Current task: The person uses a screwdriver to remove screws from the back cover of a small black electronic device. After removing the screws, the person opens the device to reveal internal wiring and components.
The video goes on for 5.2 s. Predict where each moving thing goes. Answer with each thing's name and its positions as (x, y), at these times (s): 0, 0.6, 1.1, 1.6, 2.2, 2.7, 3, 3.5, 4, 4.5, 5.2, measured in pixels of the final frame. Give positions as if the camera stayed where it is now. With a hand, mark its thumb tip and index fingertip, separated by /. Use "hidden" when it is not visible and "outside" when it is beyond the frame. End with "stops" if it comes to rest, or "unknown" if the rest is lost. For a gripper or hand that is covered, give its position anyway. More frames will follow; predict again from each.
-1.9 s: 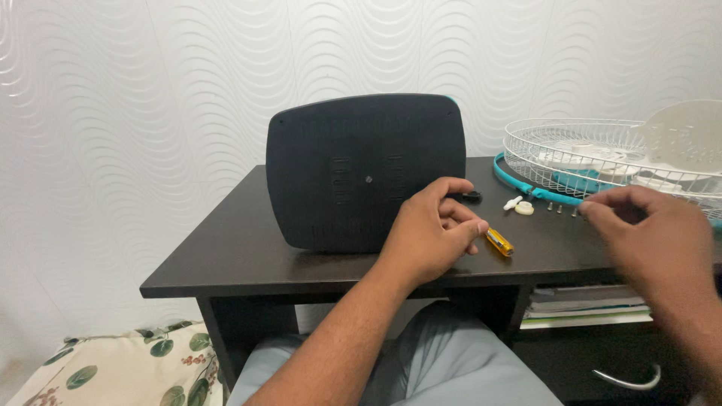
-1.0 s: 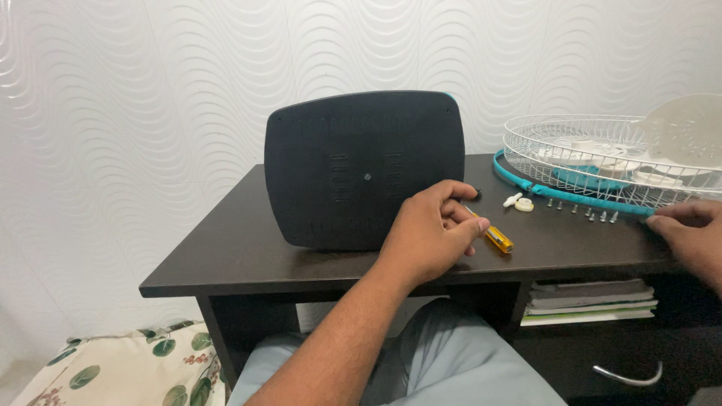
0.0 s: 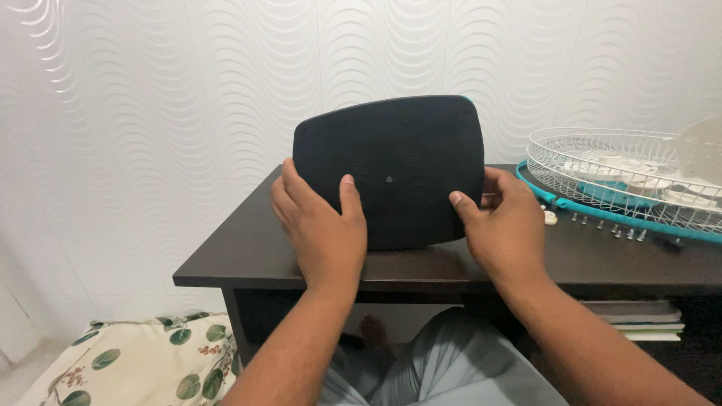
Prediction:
yellow-handled screwdriver: (513, 240) (513, 240) (513, 240) (513, 240) (513, 240) (513, 240) (513, 240) (513, 240) (513, 240) (513, 240) (491, 226)
black vented cover plate: (389, 178) (392, 170) (396, 171) (393, 167) (422, 157) (524, 55) (578, 34) (545, 113) (575, 143) stops
left hand: (348, 184)/(285, 164) (348, 176)/(304, 172) (344, 175)/(305, 176) (342, 167)/(297, 167) (354, 166)/(321, 152) (351, 176)/(319, 162) (350, 183)/(312, 159) (349, 187)/(314, 156) (350, 188)/(317, 158) (391, 193)/(388, 176) (424, 205)/(417, 188)
right hand: (453, 196)/(472, 177) (438, 193)/(481, 180) (442, 197)/(485, 190) (444, 178)/(487, 181) (525, 163)/(517, 158) (672, 51)/(686, 23) (636, 14)/outside (555, 119)/(543, 102) (544, 145)/(541, 127) (503, 205)/(513, 206) (494, 232)/(485, 249)

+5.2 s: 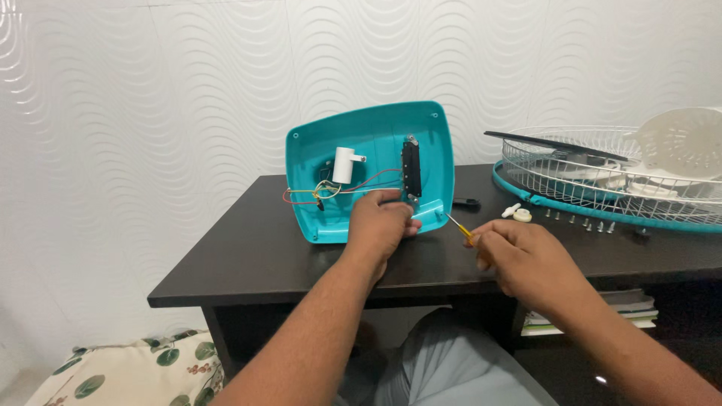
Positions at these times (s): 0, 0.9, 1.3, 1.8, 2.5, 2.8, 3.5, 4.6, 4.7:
yellow-handled screwdriver: (465, 231) (444, 239) (445, 238) (433, 219) (436, 217) stops
left hand: (408, 210)/(401, 193) (415, 216)/(411, 183) (422, 214)/(414, 189) (421, 214)/(417, 192) (388, 196)/(387, 226) (382, 188)/(387, 222) (380, 188)/(380, 209) (385, 191)/(397, 213) (385, 191)/(397, 215)
right hand: (477, 233)/(470, 250) (444, 225)/(444, 232) (444, 219)/(442, 230) (447, 214)/(444, 231) (450, 228)/(450, 223) (448, 227)/(448, 222) (452, 213)/(455, 233) (450, 216)/(457, 230) (454, 219)/(459, 231)

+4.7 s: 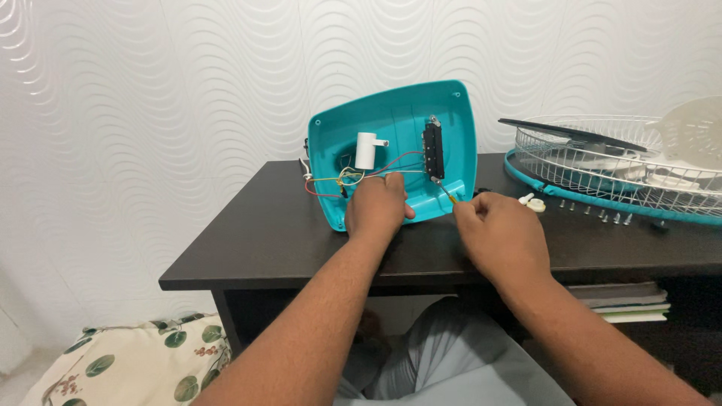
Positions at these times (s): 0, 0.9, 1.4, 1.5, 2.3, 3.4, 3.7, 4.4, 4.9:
yellow-handled screwdriver: (453, 200) (468, 205) (468, 208) (469, 208) (463, 209) stops
left hand: (394, 177)/(405, 202) (395, 177)/(407, 195) (394, 178)/(404, 194) (393, 179)/(403, 195) (391, 176)/(390, 199) (389, 176)/(396, 202) stops
right hand: (464, 206)/(469, 219) (462, 198)/(478, 201) (456, 206)/(465, 197) (457, 199)/(468, 201) (451, 201)/(464, 202) (445, 208)/(464, 198) (451, 208)/(460, 203) (450, 210)/(464, 205) (449, 203)/(462, 203)

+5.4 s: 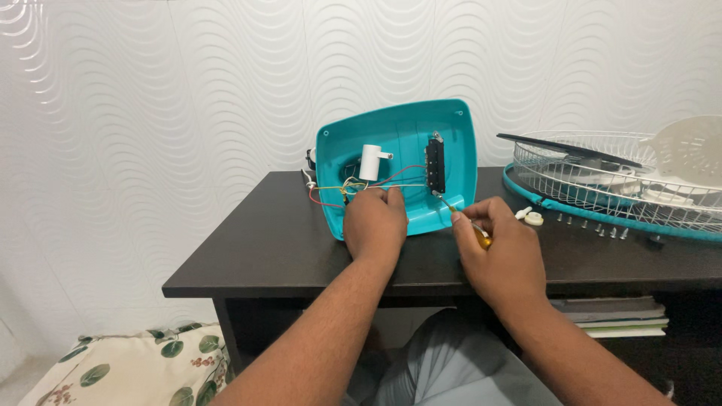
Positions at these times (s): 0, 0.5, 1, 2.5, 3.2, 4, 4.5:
left hand: (395, 189)/(399, 215) (395, 190)/(397, 217) (396, 190)/(397, 214) (427, 224)/(442, 190) stops
right hand: (456, 216)/(468, 213) (455, 214)/(469, 209) (447, 225)/(448, 218) (450, 215)/(465, 207) (451, 224)/(466, 218) stops

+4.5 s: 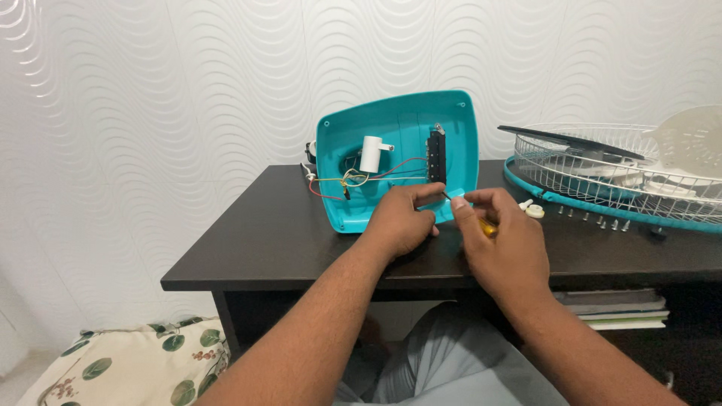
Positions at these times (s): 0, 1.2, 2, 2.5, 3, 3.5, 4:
yellow-handled screwdriver: (475, 219) (479, 220) (482, 230) (477, 233) (473, 238) stops
small silver screw: (442, 192) hidden hidden hidden (438, 192) (434, 188) (451, 180)
left hand: (427, 219)/(440, 185) (429, 220)/(441, 186) (431, 222)/(443, 186) (427, 217)/(438, 188) (424, 208)/(436, 193) (429, 200)/(426, 188) (427, 204)/(423, 185)
right hand: (457, 206)/(466, 207) (461, 222)/(466, 206) (466, 222)/(473, 215) (449, 231)/(472, 215) (441, 197)/(454, 193) (436, 192)/(449, 196) (456, 181)/(460, 181)

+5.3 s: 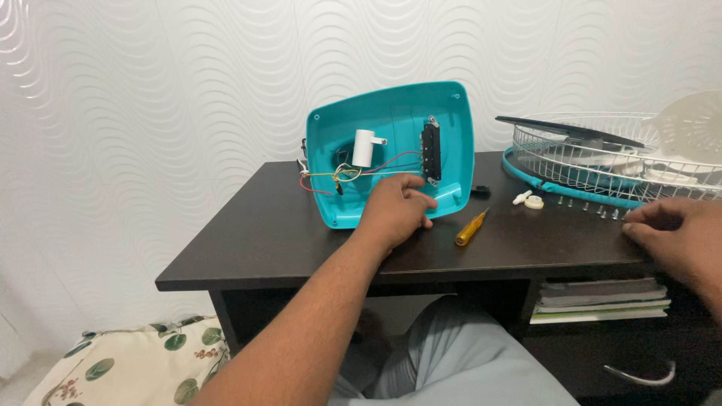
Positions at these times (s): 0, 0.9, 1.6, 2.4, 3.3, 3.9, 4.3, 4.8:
yellow-handled screwdriver: (472, 228) (472, 228) (472, 228) (472, 228) (472, 228) (483, 223) (477, 162) (452, 136)
left hand: (424, 200)/(422, 180) (426, 201)/(424, 180) (426, 201)/(423, 181) (424, 198)/(422, 179) (423, 199)/(423, 181) (426, 195)/(430, 192) (435, 183)/(416, 162) (435, 199)/(405, 143)
right hand: (633, 229)/(636, 224) (612, 244)/(633, 243) (604, 243)/(629, 255) (596, 235)/(628, 256) (526, 252)/(541, 246) (486, 234)/(493, 218) (488, 171)/(482, 166) (475, 130)/(459, 142)

